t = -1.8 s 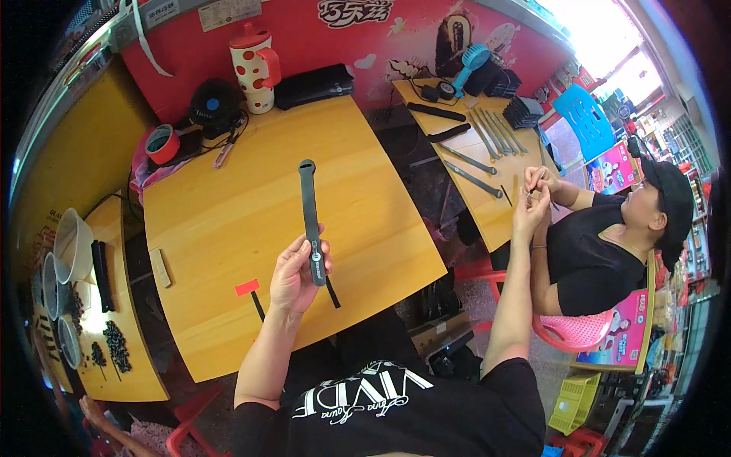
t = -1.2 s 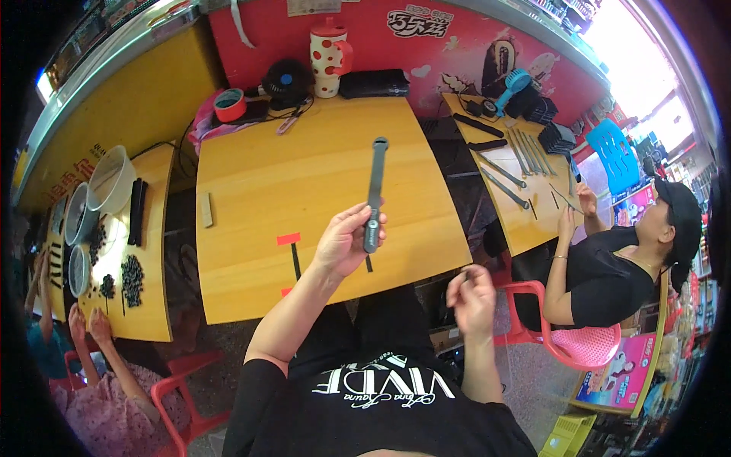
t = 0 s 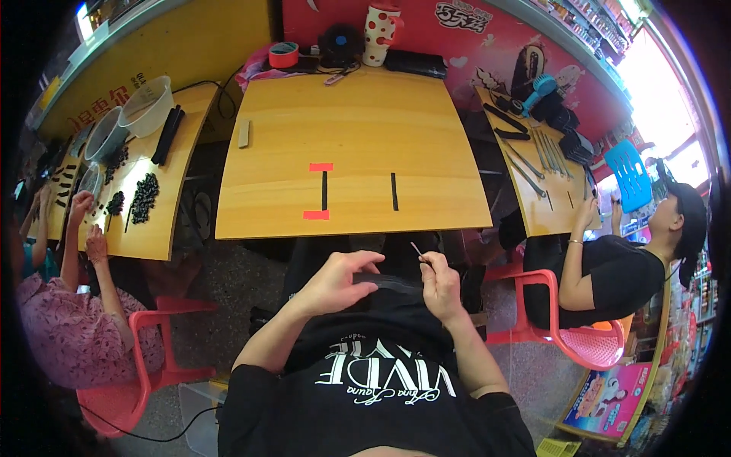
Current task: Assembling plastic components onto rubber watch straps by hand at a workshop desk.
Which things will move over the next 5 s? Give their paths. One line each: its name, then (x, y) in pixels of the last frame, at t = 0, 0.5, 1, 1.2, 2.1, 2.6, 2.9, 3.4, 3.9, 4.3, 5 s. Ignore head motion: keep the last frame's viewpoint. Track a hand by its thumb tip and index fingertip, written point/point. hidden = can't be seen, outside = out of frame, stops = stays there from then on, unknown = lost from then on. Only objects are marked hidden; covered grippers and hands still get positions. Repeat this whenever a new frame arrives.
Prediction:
bundle of dark rubber straps with logo: (386, 282) (372, 284) (371, 283) (372, 282) (372, 281) (373, 269) (376, 264) (379, 264) (378, 266) (382, 266) (372, 286)
small metal pin tool: (417, 250) (387, 273) (387, 256) (385, 253) (388, 250) (389, 257) (390, 260) (392, 267) (391, 265) hidden hidden
left hand: (375, 287)/(384, 262) (368, 248)/(382, 248) (366, 246)/(387, 248) (369, 249)/(389, 249) (376, 251)/(391, 248) (378, 260)/(385, 261) (379, 266)/(384, 268) (383, 271)/(381, 267) (378, 272)/(376, 264) (382, 277)/(380, 264) (374, 255)/(385, 268)
right hand: (423, 267)/(421, 260) (394, 284)/(394, 277) (396, 267)/(393, 260) (396, 269)/(394, 256) (400, 265)/(398, 253) (404, 274)/(400, 256) (402, 278)/(398, 258) (400, 280)/(395, 266) (398, 277)/(400, 267) (387, 268)/(404, 273) (388, 269)/(404, 277)

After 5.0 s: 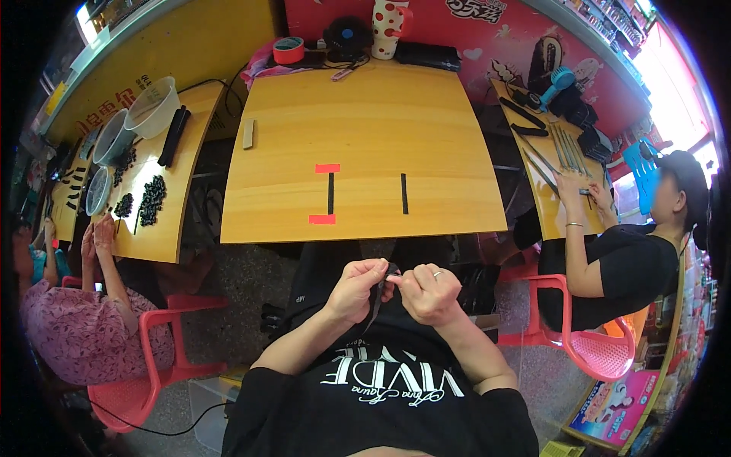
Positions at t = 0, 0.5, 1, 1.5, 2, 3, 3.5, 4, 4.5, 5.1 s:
bundle of dark rubber straps with logo: (379, 292) (371, 286) (389, 278) (391, 280) (394, 279) (375, 299) (371, 290) (371, 292) (370, 295) (295, 188)
small metal pin tool: hidden (418, 263) (409, 277) (404, 284) hidden hidden (406, 276) (401, 261) hidden hidden
left hand: (382, 261)/(394, 274) (365, 241)/(382, 257) (384, 270)/(394, 279) (389, 277)/(395, 283) (389, 274)/(397, 280) (388, 269)/(399, 278) (373, 244)/(387, 256) (372, 245)/(387, 258) (377, 254)/(390, 257) (252, 131)/(266, 132)
right hand: (396, 275)/(412, 284) (401, 274)/(424, 275) (392, 291)/(421, 279) (395, 291)/(423, 285) (402, 286)/(428, 286) (399, 289)/(421, 288) (388, 302)/(421, 287) (384, 286)/(419, 271) (382, 295)/(406, 289) (404, 376)/(441, 368)

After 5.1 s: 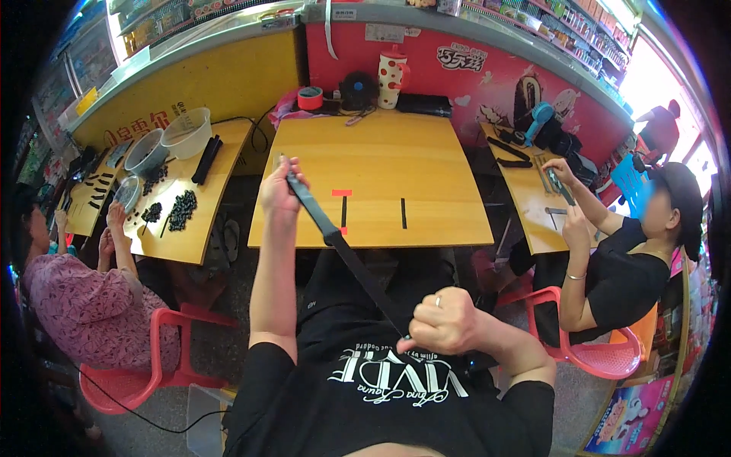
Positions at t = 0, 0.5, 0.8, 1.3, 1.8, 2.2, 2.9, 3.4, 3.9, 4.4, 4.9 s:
bundle of dark rubber straps with logo: (311, 207) (264, 235) (283, 250) (281, 238) (285, 249) (353, 285) (362, 296) (362, 296) (360, 295) (375, 274) (376, 280)
black rubber strap: (371, 288) (429, 238) (457, 102) (402, 135) stops
small metal pin tool: hidden hidden (465, 86) (440, 124) (420, 153) (410, 183) (381, 264) stops
left hand: (278, 158)/(290, 160) (252, 187)/(268, 189) (271, 208)/(287, 209) (266, 214)/(283, 213) (275, 212)/(292, 214) (351, 246)/(371, 245) (364, 259)/(385, 260) (365, 259)/(386, 260) (369, 266)/(383, 273) (379, 275)/(380, 285) (374, 285)/(368, 282)
right hand: (402, 347)/(434, 335) (482, 208)/(490, 216) (456, 95)/(466, 97) (416, 159)/(420, 159) (424, 161)/(425, 161) (382, 266)/(378, 260) (391, 273)/(389, 263) (393, 276)/(388, 263) (395, 277)/(392, 263) (393, 277)/(391, 267) (392, 284)/(395, 282)

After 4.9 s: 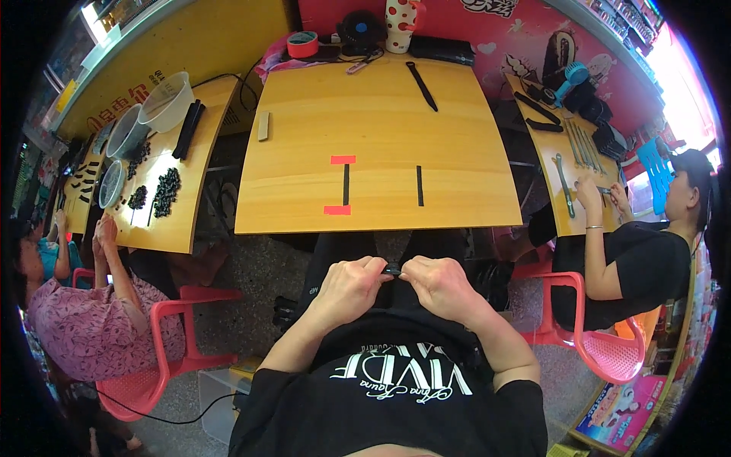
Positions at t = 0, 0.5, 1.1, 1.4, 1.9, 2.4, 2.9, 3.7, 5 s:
bundle of dark rubber straps with logo: (388, 272) (379, 262) (379, 272) (386, 271) (370, 289) (375, 289) (376, 292) stops
small metal pin tool: (400, 260) (403, 259) (398, 262) (401, 258) (407, 250) (414, 241) (414, 258) (414, 265) hidden
left hand: (386, 277)/(379, 274) (380, 262)/(390, 265) (385, 266)/(394, 269) (389, 275)/(389, 278) (384, 249)/(395, 259) (379, 242)/(395, 249) (391, 263)/(402, 267) (395, 269)/(404, 271) (396, 270)/(406, 269)
right hand: (406, 279)/(411, 277) (412, 266)/(413, 265) (407, 269)/(410, 270) (404, 277)/(408, 273) (397, 255)/(406, 260) (406, 253)/(425, 249) (401, 268)/(429, 263) (403, 274)/(432, 269) (410, 272)/(433, 265)

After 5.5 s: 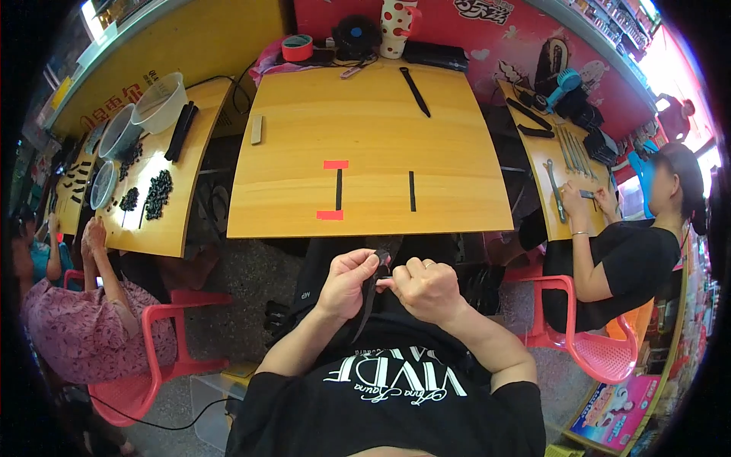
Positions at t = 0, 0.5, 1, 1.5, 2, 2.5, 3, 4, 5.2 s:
bundle of dark rubber straps with logo: (369, 297) (371, 296) (367, 297) (197, 209) (267, 237) (261, 229) (258, 222) (305, 250) (370, 295)
black rubber strap: hidden hidden hidden (381, 382) (384, 69) (364, 98) (371, 96) (386, 91) (386, 91)
small metal pin tool: hidden (398, 263) (413, 188) (427, 106) (436, 34) hidden hidden hidden (393, 253)
left hand: (372, 253)/(385, 256) (378, 261)/(391, 262) (375, 255)/(386, 266) (161, 193)/(170, 187) (241, 187)/(263, 189) (239, 197)/(260, 198) (236, 196)/(261, 198) (281, 209)/(310, 211) (370, 244)/(396, 250)
right hand: (385, 283)/(412, 283) (386, 279)/(417, 269) (385, 292)/(414, 287) (435, 387)/(462, 361) (425, 40)/(443, 49) (393, 113)/(395, 111) (401, 80)/(396, 76) (404, 212)/(393, 209) (406, 266)/(404, 256)

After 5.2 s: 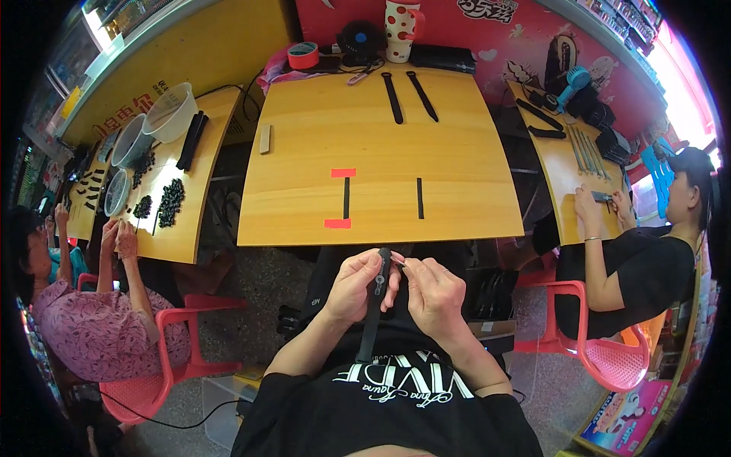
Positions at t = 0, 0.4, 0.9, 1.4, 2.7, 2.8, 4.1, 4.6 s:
bundle of dark rubber straps with logo: (375, 304) (374, 303) (373, 309) (388, 271) (383, 274) (383, 274) (395, 288) (382, 296)
left hand: (375, 253)/(401, 260) (374, 254)/(400, 262) (389, 269)/(403, 276) (389, 273)/(390, 280) (391, 281)/(389, 273) (390, 280)/(389, 273) (394, 281)/(402, 287) (392, 263)/(403, 272)
right hand: (411, 275)/(409, 265) (411, 275)/(409, 263) (419, 279)/(417, 263) (420, 280)/(421, 271) (404, 285)/(419, 282) (403, 285)/(419, 282) (404, 292)/(421, 288) (403, 282)/(418, 283)

